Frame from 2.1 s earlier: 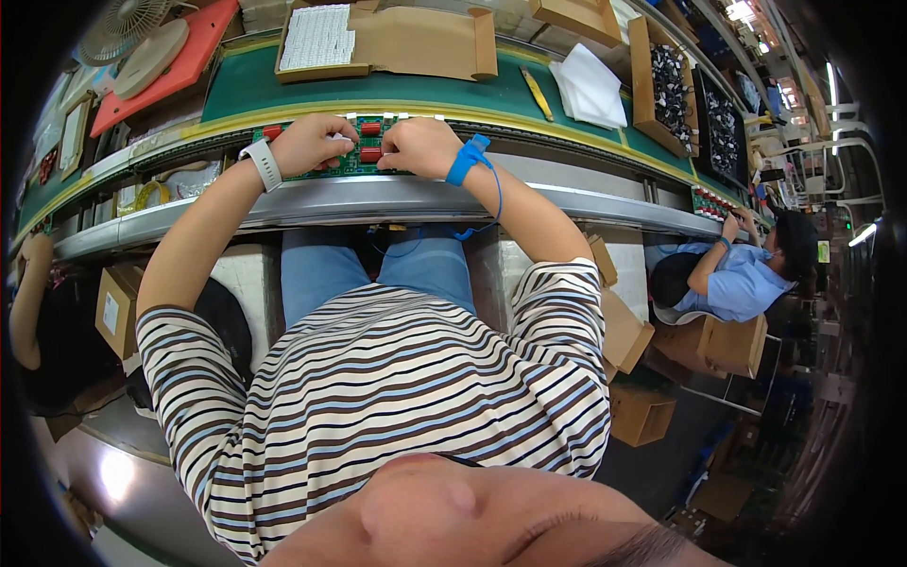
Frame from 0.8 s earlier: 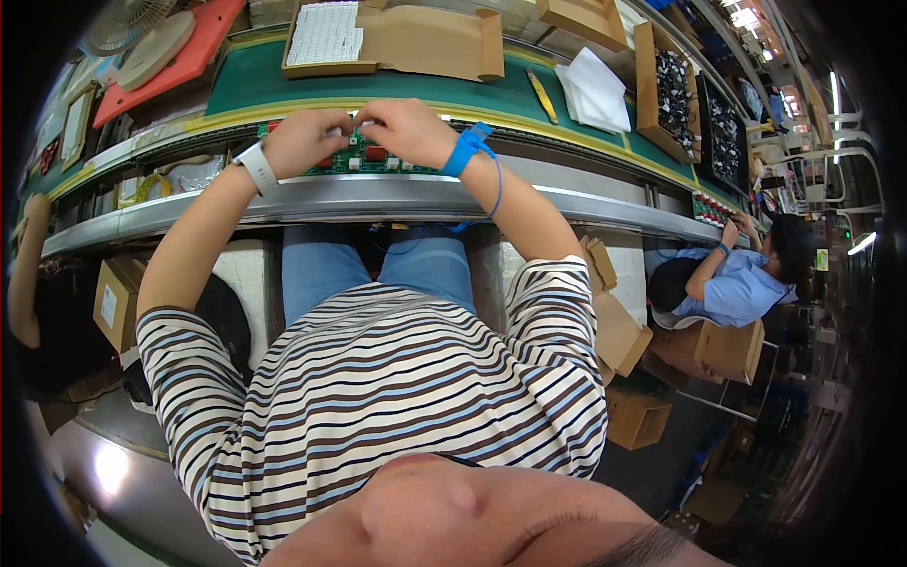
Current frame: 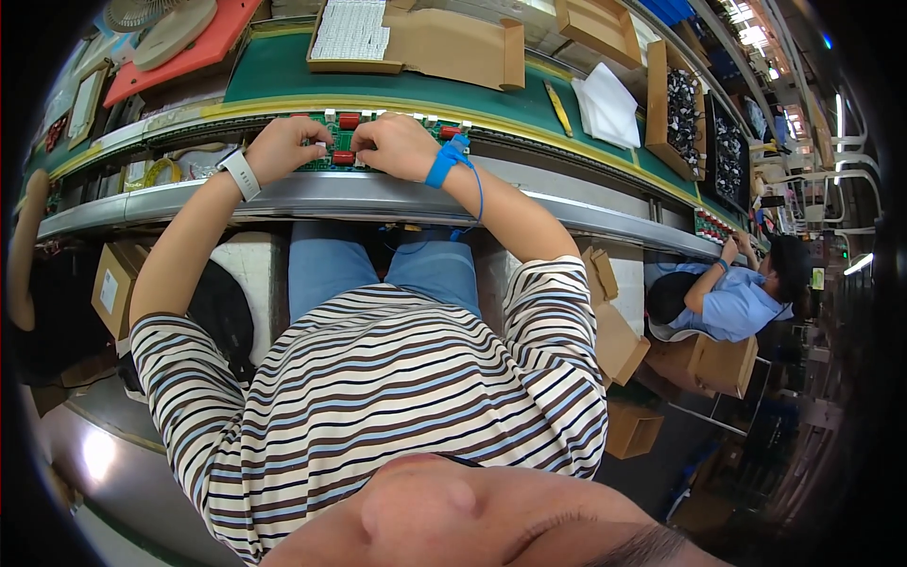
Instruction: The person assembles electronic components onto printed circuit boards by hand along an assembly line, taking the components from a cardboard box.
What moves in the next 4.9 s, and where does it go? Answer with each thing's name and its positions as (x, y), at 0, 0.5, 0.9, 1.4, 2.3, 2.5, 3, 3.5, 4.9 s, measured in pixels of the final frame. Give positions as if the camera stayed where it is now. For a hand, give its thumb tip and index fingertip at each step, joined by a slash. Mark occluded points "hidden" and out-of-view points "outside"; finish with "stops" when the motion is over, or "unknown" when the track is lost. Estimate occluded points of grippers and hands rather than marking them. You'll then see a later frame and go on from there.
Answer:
green circuit board with red capacitors: (370, 142) (370, 142) (370, 142) (370, 142) (370, 142) (370, 142) (370, 142) (395, 145) (423, 146)
right hand: (362, 156)/(361, 151) (359, 162)/(359, 145) (354, 147)/(356, 131) unknown

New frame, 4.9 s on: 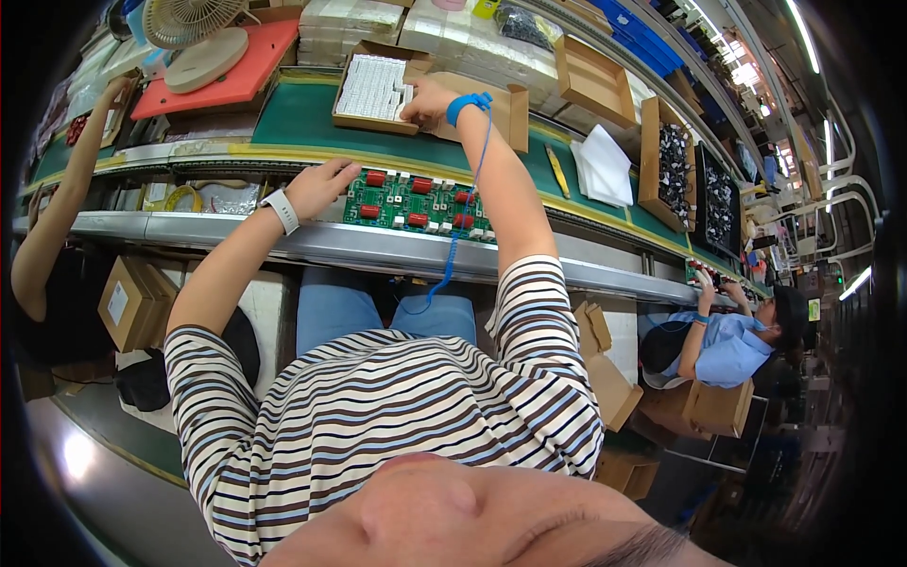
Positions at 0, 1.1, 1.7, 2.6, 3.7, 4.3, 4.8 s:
bunch of small white components: (407, 96) (357, 169) (310, 170) (327, 173) (321, 172) (334, 180) (324, 195)
left hand: (351, 167)/(347, 164) (360, 145)/(372, 143) (314, 152)/(320, 149) (337, 157)/(340, 157) (331, 157)/(334, 157) (343, 165)/(347, 165) (337, 181)/(341, 181)
right hand: (399, 117)/(393, 97) (365, 146)/(377, 134) (375, 248)/(369, 232) (374, 138)/(369, 144) (352, 172)/(363, 163) (349, 175)/(349, 167) (383, 213)/(389, 206)

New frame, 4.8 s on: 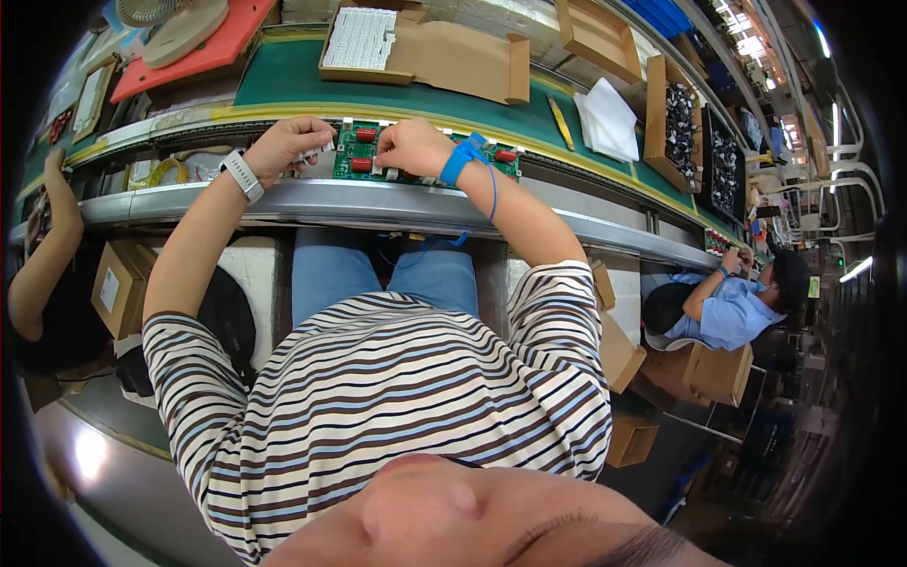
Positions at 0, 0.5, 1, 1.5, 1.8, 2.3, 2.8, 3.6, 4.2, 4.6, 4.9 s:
green circuit board with red capacitors: (428, 153) (428, 153) (428, 153) (428, 153) (428, 153) (433, 155) (439, 152) (633, 211) (669, 220) stops
bunch of small white components: (315, 150) (325, 156) (327, 159) (321, 155) (312, 136) (310, 136) (323, 130) (343, 121) (384, 121) (392, 125) (398, 125)
left hand: (328, 134)/(333, 135) (334, 164)/(336, 153) (333, 168)/(339, 156) (330, 167)/(339, 151) (328, 147)/(332, 137) (326, 145)/(329, 137) (306, 104)/(310, 101) (357, 102)/(359, 99) (398, 101)/(401, 104) (401, 106)/(406, 110) (405, 102)/(414, 111)

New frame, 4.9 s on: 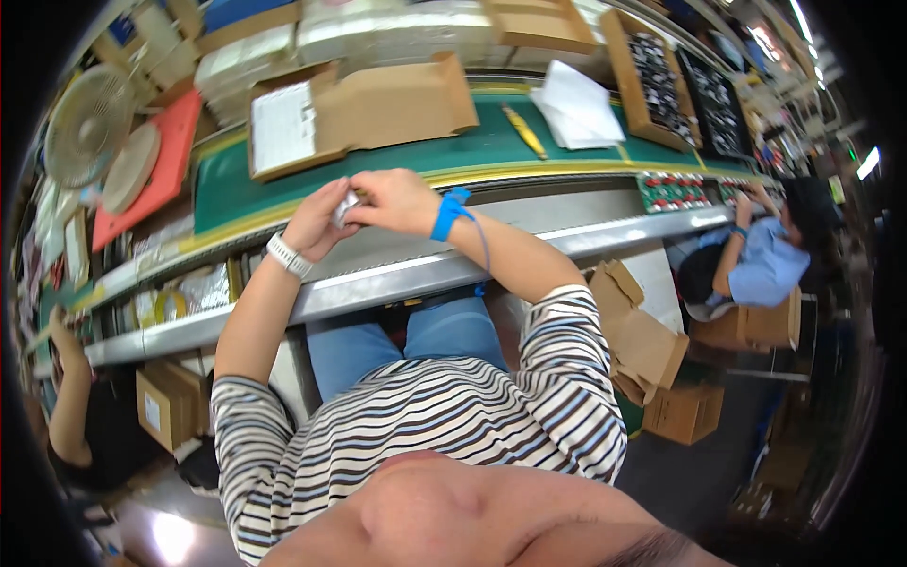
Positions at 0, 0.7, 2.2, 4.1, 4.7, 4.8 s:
bunch of small white components: (344, 208) (354, 212) (352, 213) (318, 188) (298, 190) (298, 190)
few small white components: hidden hidden (372, 193) (371, 191) (348, 183) (348, 182)
left hand: (342, 182)/(357, 186) (356, 190)/(369, 196) (359, 186)/(367, 195) (309, 169)/(321, 165) (288, 171)/(304, 163) (287, 169)/(304, 162)
right hand: (349, 218)/(350, 191) (361, 211)/(365, 192) (368, 183)/(369, 183) (370, 186)/(368, 180) (350, 186)/(341, 179) (350, 186)/(342, 180)

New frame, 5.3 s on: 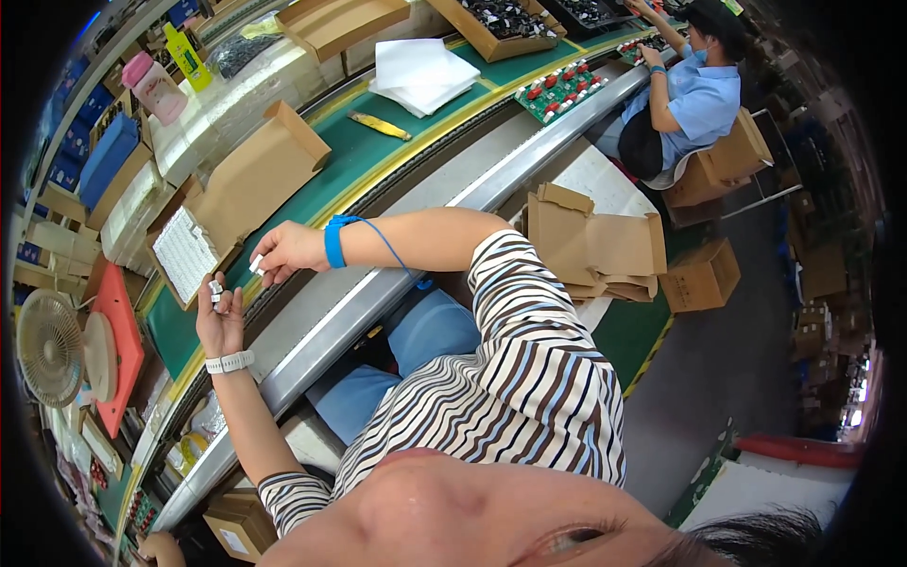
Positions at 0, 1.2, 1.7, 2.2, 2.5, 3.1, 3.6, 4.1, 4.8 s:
green circuit board with red capacitors: (139, 524) (139, 524) (167, 456) (174, 445) (182, 438) (231, 370) (252, 349) stops
bunch of small white components: (217, 293) (193, 366) hidden hidden hidden (217, 428) (216, 405) (271, 366) (240, 361)
few small white components: (256, 265) (274, 251) (280, 206) (274, 210) (281, 228) (283, 297) (311, 309) (300, 307) hidden
left hand: (201, 285)/(210, 271) (171, 347)/(178, 342) (158, 482)/(161, 485) (165, 472)/(169, 474) (171, 466)/(177, 470) (222, 418)/(224, 422) (225, 396)/(229, 391) (262, 344)/(262, 312) (238, 350)/(239, 334)
right hand: (260, 266)/(253, 266) (278, 240)/(271, 244) (282, 197)/(274, 198) (278, 199)/(270, 201) (280, 214)/(271, 219) (287, 294)/(280, 289) (314, 310)/(306, 303) (296, 328)/(281, 315) (286, 335)/(289, 319)

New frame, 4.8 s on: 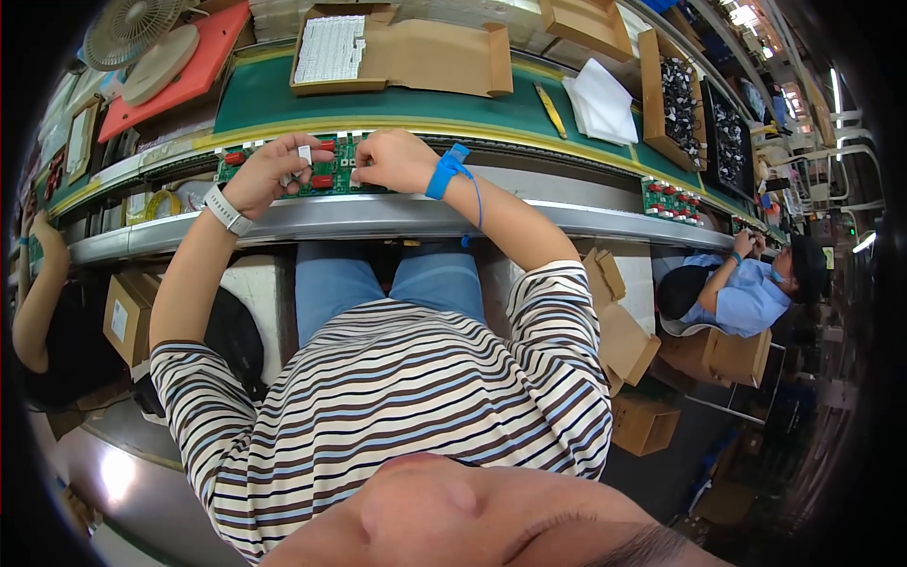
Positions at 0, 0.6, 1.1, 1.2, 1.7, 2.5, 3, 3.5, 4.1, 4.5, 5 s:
bunch of small white components: (299, 164) (285, 160) (293, 171) (296, 179) (286, 180) (269, 182) (280, 166) (245, 153) (245, 170) (250, 181) (252, 187)
left hand: (309, 153)/(319, 144) (304, 165)/(295, 164) (300, 175)/(294, 171) (299, 182)/(295, 177) (299, 191)/(299, 180) (286, 161)/(294, 157) (269, 139)/(295, 145) (241, 151)/(255, 140) (253, 175)/(252, 167) (259, 191)/(256, 181) (259, 195)/(258, 184)
right hand: (355, 180)/(365, 171) (355, 185)/(365, 175) (358, 164)/(356, 154) (353, 166)/(354, 154) (339, 174)/(337, 165) (343, 177)/(335, 169) (284, 190)/(286, 173) (279, 174)/(285, 161) (289, 192)/(303, 177) (287, 198)/(301, 181) (287, 184)/(300, 161)

